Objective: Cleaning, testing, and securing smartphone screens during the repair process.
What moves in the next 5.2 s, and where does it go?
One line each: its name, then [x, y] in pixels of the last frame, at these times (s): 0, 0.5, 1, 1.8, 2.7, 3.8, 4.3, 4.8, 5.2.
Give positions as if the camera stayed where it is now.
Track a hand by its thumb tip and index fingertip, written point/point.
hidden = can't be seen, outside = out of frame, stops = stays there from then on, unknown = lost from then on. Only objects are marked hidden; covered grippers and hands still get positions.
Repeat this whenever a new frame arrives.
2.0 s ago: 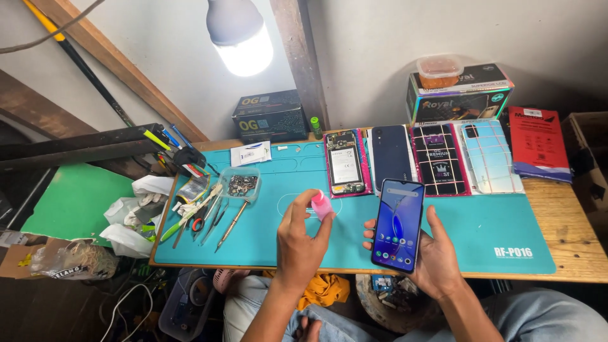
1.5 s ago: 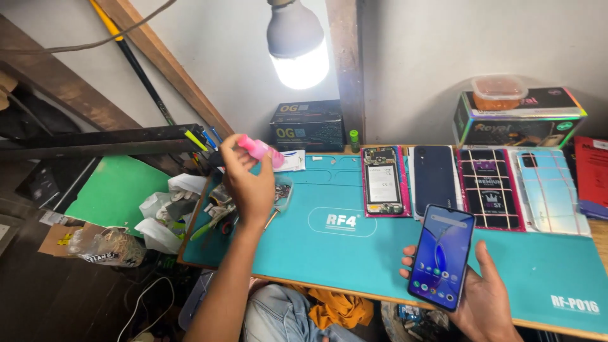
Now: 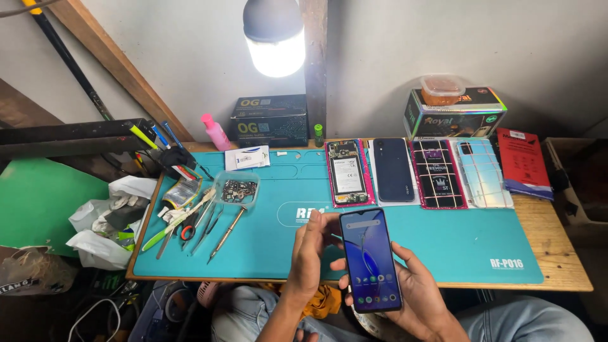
purple smartphone: [371, 260] [379, 267] [497, 210] [515, 140] [519, 139] [525, 166] stops
light blue smartphone: [481, 173] [481, 173] [481, 173] [481, 173] [481, 173] [436, 240] [377, 282] [372, 285] [380, 295]
pink rubber band: hidden hidden hidden hidden hidden [424, 206] [366, 255] [358, 260] [277, 217]
pale green rubber band: hidden hidden hidden hidden hidden [439, 254] [380, 298] [384, 306] [387, 313]
pink rubber band: hidden hidden hidden hidden hidden [432, 234] [412, 253] [391, 272] [375, 286]
left hand: [314, 212]/[356, 222] [298, 223]/[311, 227] [302, 225]/[311, 228] [317, 229]/[316, 227] [320, 229]/[319, 227] [346, 235]/[346, 230] [363, 257]/[363, 254] [347, 247]/[352, 252] [279, 214]/[283, 214]
right hand: [393, 243]/[345, 244] [406, 261]/[362, 251] [512, 213]/[481, 199] [506, 155]/[535, 152] [499, 158]/[521, 141] [469, 211]/[416, 214] [389, 265]/[363, 273] [383, 272]/[358, 277] [400, 264]/[361, 266]

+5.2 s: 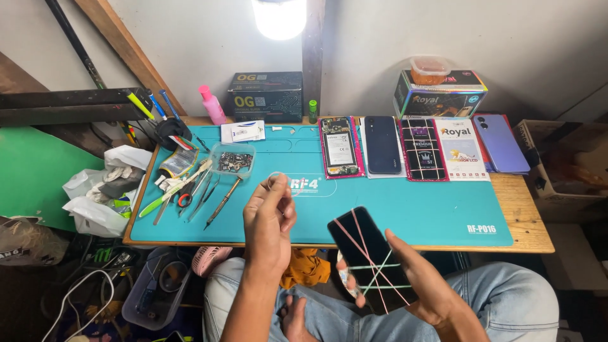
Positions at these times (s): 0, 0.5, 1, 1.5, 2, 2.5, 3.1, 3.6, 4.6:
light blue smartphone: [371, 260] [381, 231] [382, 233] [388, 232] [390, 231] [403, 226] [437, 217] [383, 232] [428, 222]
pink rubber band: [277, 184] [338, 240] [344, 243] [334, 240] [342, 239] [351, 234] [343, 233] [355, 216] [342, 234]
pale green rubber band: [378, 276] [385, 247] [386, 249] [389, 248] [391, 248] [397, 240] [369, 247] hidden hidden
pink rubber band: [367, 253] [378, 220] [379, 220] [385, 219] [386, 219] [405, 214] [438, 211] [378, 220] [395, 215]
left hand: [280, 181]/[282, 183] [369, 256]/[366, 252] [375, 258]/[371, 254] [362, 247]/[362, 244] [374, 258]/[372, 250] [365, 255]/[364, 257] [353, 262]/[353, 262] [371, 223]/[370, 214] [363, 242]/[366, 243]
right hand: [391, 231]/[354, 236] [410, 222]/[370, 218] [414, 225]/[378, 225] [421, 226]/[384, 222] [420, 217]/[378, 205] [436, 213]/[397, 198] [472, 207]/[433, 189] [376, 239]/[372, 218] [441, 212]/[423, 191]

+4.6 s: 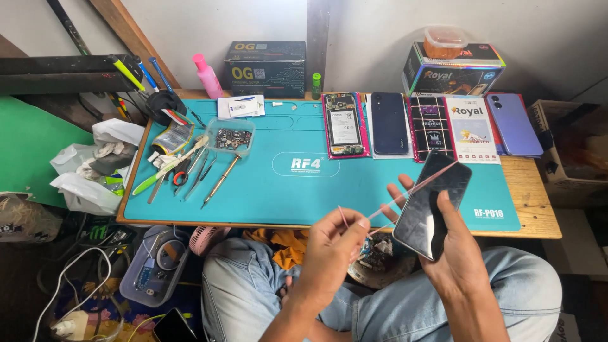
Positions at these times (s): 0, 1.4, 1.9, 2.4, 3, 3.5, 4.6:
light blue smartphone: [432, 205] hidden hidden [309, 197] [408, 213] [417, 252] [394, 269]
pink rubber band: [343, 218] outside hidden hidden hidden hidden hidden
pink rubber band: [399, 198] outside hidden hidden hidden hidden hidden
left hand: [366, 226]/[368, 227] outside outside [337, 206]/[346, 150] [425, 301]/[431, 271] [398, 234]/[389, 201] [382, 243]/[375, 206]

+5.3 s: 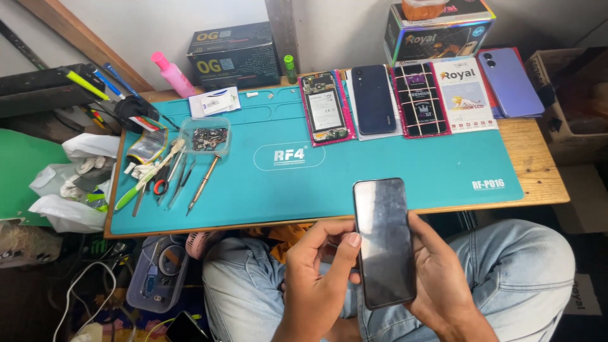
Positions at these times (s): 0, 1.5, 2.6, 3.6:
light blue smartphone: [385, 242] [338, 196] [377, 215] [398, 198]
left hand: [358, 242]/[361, 228] [150, 185]/[145, 176] [361, 254]/[321, 197] [176, 82]/[151, 69]
right hand: [415, 215]/[373, 215] [344, 169]/[314, 177] [405, 190]/[368, 181] [408, 196]/[400, 181]

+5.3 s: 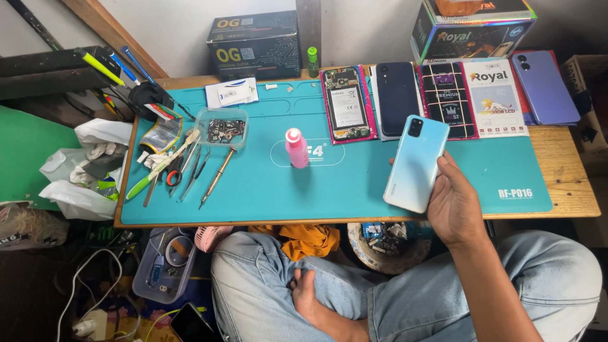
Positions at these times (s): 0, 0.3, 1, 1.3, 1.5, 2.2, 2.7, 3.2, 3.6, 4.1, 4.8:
pink bottle cap: [294, 135] [294, 135] [294, 135] [294, 135] [294, 135] [286, 126] [226, 165] stops
orange cloth: [307, 240] [307, 240] [307, 240] [307, 240] [307, 240] [307, 240] [307, 240] [307, 240] [308, 238] [300, 257] [298, 209]
right hand: [439, 154]/[434, 138] [438, 154]/[432, 136] [442, 165]/[422, 139] [434, 169]/[417, 145] [434, 167]/[414, 141] [433, 167]/[416, 141] [432, 164]/[414, 137] [430, 166]/[414, 141] [433, 166]/[417, 140] [430, 167]/[412, 140] [435, 165]/[417, 138]

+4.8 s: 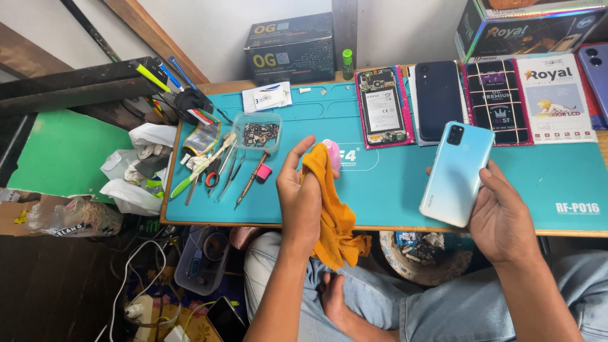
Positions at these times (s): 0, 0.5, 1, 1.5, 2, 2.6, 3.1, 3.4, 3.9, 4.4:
pink plastic bottle: [332, 156] [337, 155] [366, 190] [333, 148] [327, 147] stops
light blue smartphone: [457, 174] [457, 175] [458, 175] [457, 175] [452, 175] [397, 205] [394, 219] [391, 220] [386, 218] [391, 213]
orange cloth: [333, 214] [338, 208] [394, 244] [333, 220] [329, 217] [406, 243] [393, 233] [381, 223] [383, 227] [381, 236]
left hand: [320, 164]/[316, 137] [325, 154]/[339, 154] [395, 234]/[384, 189] [326, 143]/[327, 128] [311, 146]/[307, 129] [404, 246]/[392, 211] [391, 234]/[392, 222] [381, 221]/[378, 228] [384, 228]/[384, 216] [380, 231]/[377, 209]
right hand: [486, 175]/[465, 145] [485, 175]/[464, 145] [484, 174]/[464, 144] [486, 175]/[468, 142] [484, 169]/[468, 148] [448, 198]/[404, 183] [444, 207]/[405, 192] [436, 208]/[396, 190] [428, 208]/[385, 189] [435, 201]/[397, 187]

